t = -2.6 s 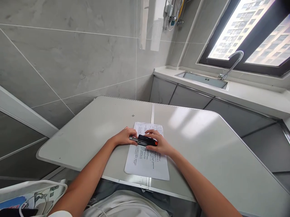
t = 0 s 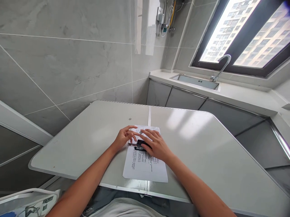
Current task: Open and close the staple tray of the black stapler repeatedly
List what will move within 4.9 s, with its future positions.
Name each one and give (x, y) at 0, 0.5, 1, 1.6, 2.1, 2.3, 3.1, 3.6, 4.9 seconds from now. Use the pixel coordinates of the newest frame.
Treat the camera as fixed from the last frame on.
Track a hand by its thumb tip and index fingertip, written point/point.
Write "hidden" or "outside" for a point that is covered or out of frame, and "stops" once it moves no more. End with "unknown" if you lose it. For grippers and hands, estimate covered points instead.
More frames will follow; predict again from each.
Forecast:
black stapler with orange button: (142, 146) (142, 146) (142, 146) (142, 146) (145, 146) (145, 146) (146, 144) (149, 143) (167, 128)
small strip of staples: (130, 119) hidden hidden hidden hidden hidden (131, 142) (132, 141) hidden
left hand: (134, 133)/(137, 128) (133, 125)/(134, 122) (130, 124)/(132, 126) (130, 131)/(130, 130) (135, 144)/(136, 143) (136, 146)/(136, 145) (137, 146)/(139, 144) (137, 144)/(139, 140) (140, 149)/(144, 141)
right hand: (144, 144)/(138, 136) (169, 131)/(169, 125) (165, 128)/(166, 121) (156, 132)/(154, 130) (144, 151)/(142, 141) (145, 149)/(143, 143) (146, 146)/(146, 144) (147, 145)/(147, 141) (166, 129)/(167, 126)

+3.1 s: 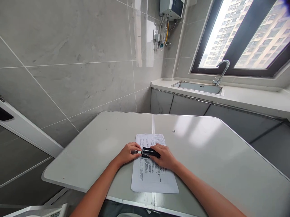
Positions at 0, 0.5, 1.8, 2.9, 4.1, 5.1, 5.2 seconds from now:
black stapler with orange button: (150, 153) (152, 152) (170, 136) (168, 142) stops
right hand: (151, 155)/(151, 153) (151, 154)/(151, 150) (169, 137)/(170, 134) (168, 143)/(162, 139) stops

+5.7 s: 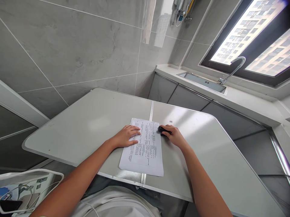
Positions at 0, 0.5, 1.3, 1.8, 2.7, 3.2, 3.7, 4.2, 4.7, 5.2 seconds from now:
black stapler with orange button: (164, 131) (163, 131) (165, 132) (156, 127) (168, 144) (170, 147) (170, 147) (170, 147) (170, 147) (165, 152)
printed paper sheets: (143, 147) (143, 147) (143, 147) (143, 147) (171, 155) (172, 156) (172, 156) (172, 156) (172, 156) (167, 160)
left hand: (137, 142)/(141, 136) (138, 142)/(141, 136) (138, 142)/(141, 136) (133, 129)/(136, 130) (128, 124)/(130, 128) (126, 123)/(128, 126) (128, 121)/(126, 124) (128, 116)/(129, 118) (123, 114)/(124, 114) (123, 115)/(124, 116)
right hand: (164, 131)/(158, 127) (164, 132)/(158, 128) (168, 134)/(163, 130) (157, 130)/(157, 126) (169, 147)/(169, 144) (182, 130)/(182, 133) (186, 126)/(185, 128) (186, 127)/(184, 129) (175, 125)/(174, 126) (151, 140)/(146, 129)

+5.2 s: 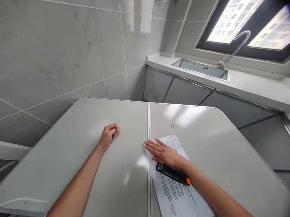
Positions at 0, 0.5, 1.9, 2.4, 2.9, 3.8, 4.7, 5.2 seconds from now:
black stapler with orange button: (173, 174) (133, 172) (120, 163) (120, 163) (120, 163) (120, 163) (120, 163) (145, 147)
printed paper sheets: (176, 179) (136, 180) (121, 171) (121, 171) (121, 171) (122, 171) (140, 160) (148, 155)
small strip of staples: (173, 125) (173, 125) (131, 114) (126, 116) stops
left hand: (117, 131)/(117, 132) (114, 129)/(112, 129) (110, 128)/(108, 128) (111, 128)/(109, 129) (114, 128)/(113, 129) (126, 131)/(126, 132) (124, 128)/(126, 130) (135, 144)/(138, 139)
right hand: (154, 158)/(146, 146) (120, 152)/(119, 139) (129, 115)/(129, 114) (140, 117)/(140, 119) (170, 129)/(170, 133) (142, 152)/(141, 148) (159, 146)/(156, 147) (162, 138)/(161, 139)

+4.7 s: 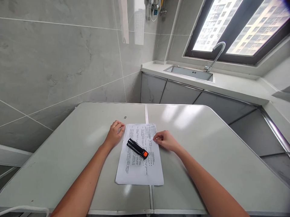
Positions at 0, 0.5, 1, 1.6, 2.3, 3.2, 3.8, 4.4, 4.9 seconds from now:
black stapler with orange button: (138, 149) (144, 143) (144, 139) (146, 140) (146, 139) (145, 135) (150, 135) (147, 141) (147, 141)
printed paper sheets: (140, 154) (147, 149) stops
left hand: (124, 127)/(126, 128) (135, 141)/(138, 136) (137, 145)/(138, 138) (136, 144)/(134, 141) (137, 145)/(134, 141) (132, 130)/(137, 128) (128, 127)/(130, 126) (130, 128)/(131, 123) (137, 144)/(138, 131)
right hand: (157, 141)/(154, 142) (159, 133)/(158, 135) (148, 142)/(145, 138) (157, 134)/(156, 142) (147, 141)/(146, 134) (148, 138)/(143, 138) (154, 136)/(150, 132) (147, 142)/(146, 138) (142, 150)/(135, 149)

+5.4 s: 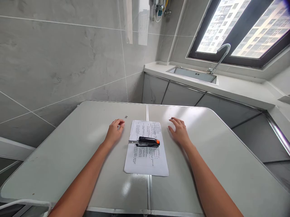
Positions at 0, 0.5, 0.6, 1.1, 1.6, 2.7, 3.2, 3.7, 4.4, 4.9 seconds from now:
black stapler with orange button: (148, 142) (148, 142) (148, 142) (144, 142) (146, 142) (146, 144) (145, 145) (147, 144) (141, 156) (154, 134)
left hand: (126, 124)/(126, 123) (127, 124)/(129, 122) (125, 126)/(128, 126) (127, 127)/(129, 127) (134, 137)/(137, 133) (136, 145)/(140, 144) (136, 146)/(141, 145) (133, 144)/(137, 144) (137, 152)/(136, 150) (139, 140)/(141, 136)
right hand: (170, 126)/(168, 120) (169, 125)/(167, 122) (173, 123)/(170, 122) (145, 146)/(144, 147) (143, 144)/(147, 137) (147, 146)/(147, 142) (149, 146)/(146, 142) (149, 146)/(148, 142) (145, 157)/(140, 152) (156, 136)/(155, 131)

